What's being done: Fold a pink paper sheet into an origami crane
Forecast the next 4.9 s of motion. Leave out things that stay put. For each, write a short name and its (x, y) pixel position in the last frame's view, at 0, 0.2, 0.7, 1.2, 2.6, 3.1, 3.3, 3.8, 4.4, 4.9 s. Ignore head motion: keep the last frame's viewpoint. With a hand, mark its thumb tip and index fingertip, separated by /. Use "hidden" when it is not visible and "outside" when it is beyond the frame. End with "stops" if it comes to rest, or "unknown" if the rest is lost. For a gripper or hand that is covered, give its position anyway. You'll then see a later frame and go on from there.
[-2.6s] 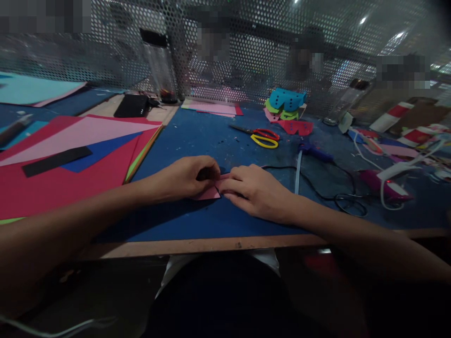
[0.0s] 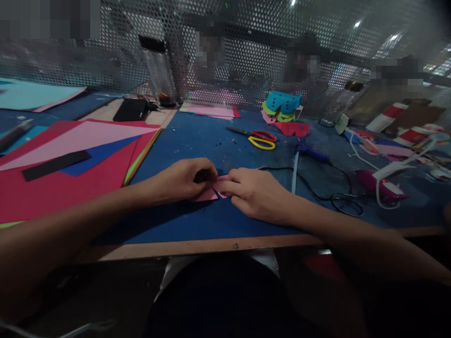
folded pink origami paper: (216, 187) (217, 187) (216, 187) (214, 190) (224, 182) (227, 183) (227, 184) (230, 188) (230, 183) (231, 191)
right hand: (231, 194)/(221, 192) (233, 194)/(226, 195) (234, 194)/(225, 195) (231, 193)/(216, 190) (234, 172)/(231, 173) (243, 176)/(238, 175) (243, 179)/(238, 177) (245, 182)/(239, 180) (245, 179)/(240, 175) (244, 180)/(238, 181)

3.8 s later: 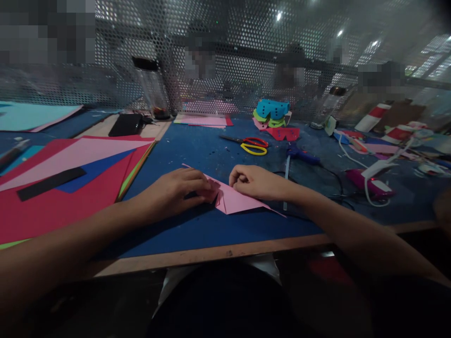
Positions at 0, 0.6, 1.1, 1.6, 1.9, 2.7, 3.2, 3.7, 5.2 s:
folded pink origami paper: (223, 195) (223, 191) (225, 199) (222, 206) stops
left hand: (208, 197)/(215, 194) (206, 196)/(214, 184) (206, 195)/(209, 197) (208, 198)/(207, 200) (208, 199)/(209, 200) (211, 196)/(210, 200) (210, 195)/(209, 199) (210, 194)/(208, 199) (204, 197)/(203, 198)
right hand: (238, 189)/(232, 187) (237, 186)/(232, 182) (237, 187)/(231, 188) (220, 195)/(218, 198) stops

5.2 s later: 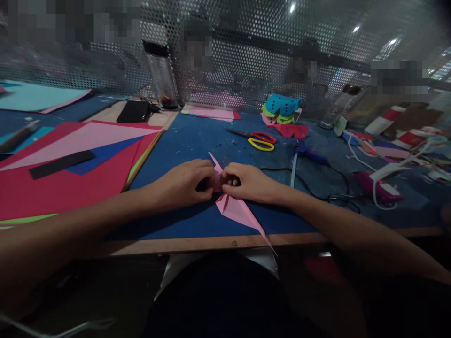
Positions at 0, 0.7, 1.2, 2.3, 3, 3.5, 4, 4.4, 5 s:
left hand: (211, 188)/(210, 189) (210, 188)/(212, 187) (211, 187)/(211, 187) (213, 189)/(220, 196) (205, 187)/(211, 198) (195, 184)/(214, 193) (199, 189)/(217, 196) (202, 194)/(221, 201) (204, 195)/(220, 204)

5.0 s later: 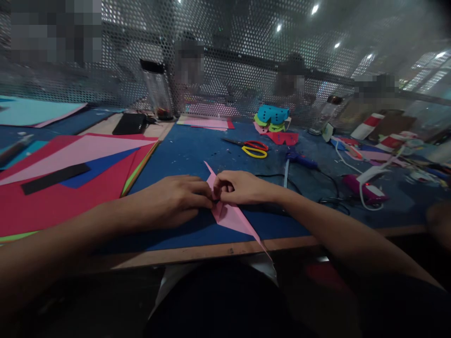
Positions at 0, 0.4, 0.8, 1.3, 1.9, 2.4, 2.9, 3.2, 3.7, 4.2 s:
folded pink origami paper: (223, 207) (223, 209) (223, 208) (223, 207) (223, 207) (223, 205) (223, 200) (221, 202) (222, 198) (223, 181)
left hand: (200, 203)/(216, 212) (197, 204)/(217, 212) (196, 206)/(217, 213) (196, 205)/(218, 212) (194, 208)/(215, 213) (195, 192)/(212, 192) (201, 179)/(211, 174) (204, 185)/(215, 184) (199, 184)/(210, 182) (203, 177)/(203, 180)
right hand: (224, 198)/(216, 196) (223, 201)/(217, 196) (227, 198)/(217, 196) (226, 197)/(218, 195) (227, 196)/(217, 195) (226, 196)/(217, 194) (226, 186)/(225, 185) (220, 189)/(218, 187) (217, 190)/(224, 191) (236, 172)/(235, 175)

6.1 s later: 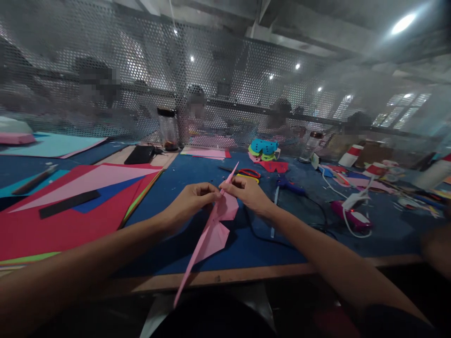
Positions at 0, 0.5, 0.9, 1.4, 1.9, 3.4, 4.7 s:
left hand: (224, 195)/(220, 199) (222, 195)/(218, 198) (222, 195)/(217, 198) (221, 193)/(214, 198) (222, 193)/(215, 199) (221, 194)/(219, 198) (227, 208)/(219, 208)

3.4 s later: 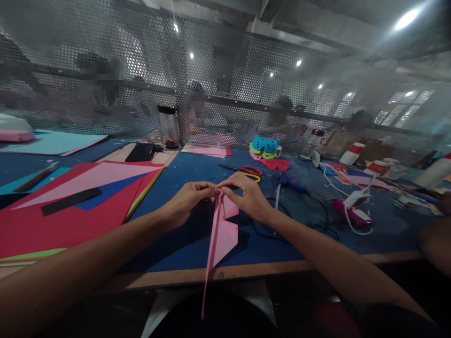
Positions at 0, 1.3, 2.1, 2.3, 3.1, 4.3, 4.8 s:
left hand: (223, 192)/(220, 195) (229, 205)/(220, 205) (227, 199)/(221, 200) (228, 199)/(222, 203) (227, 205)/(219, 200) (228, 205)/(223, 210) (229, 200)/(222, 207)
right hand: (223, 188)/(217, 188) (221, 188)/(226, 196) (222, 187)/(228, 194) (222, 187)/(228, 195) (222, 189)/(225, 195) stops

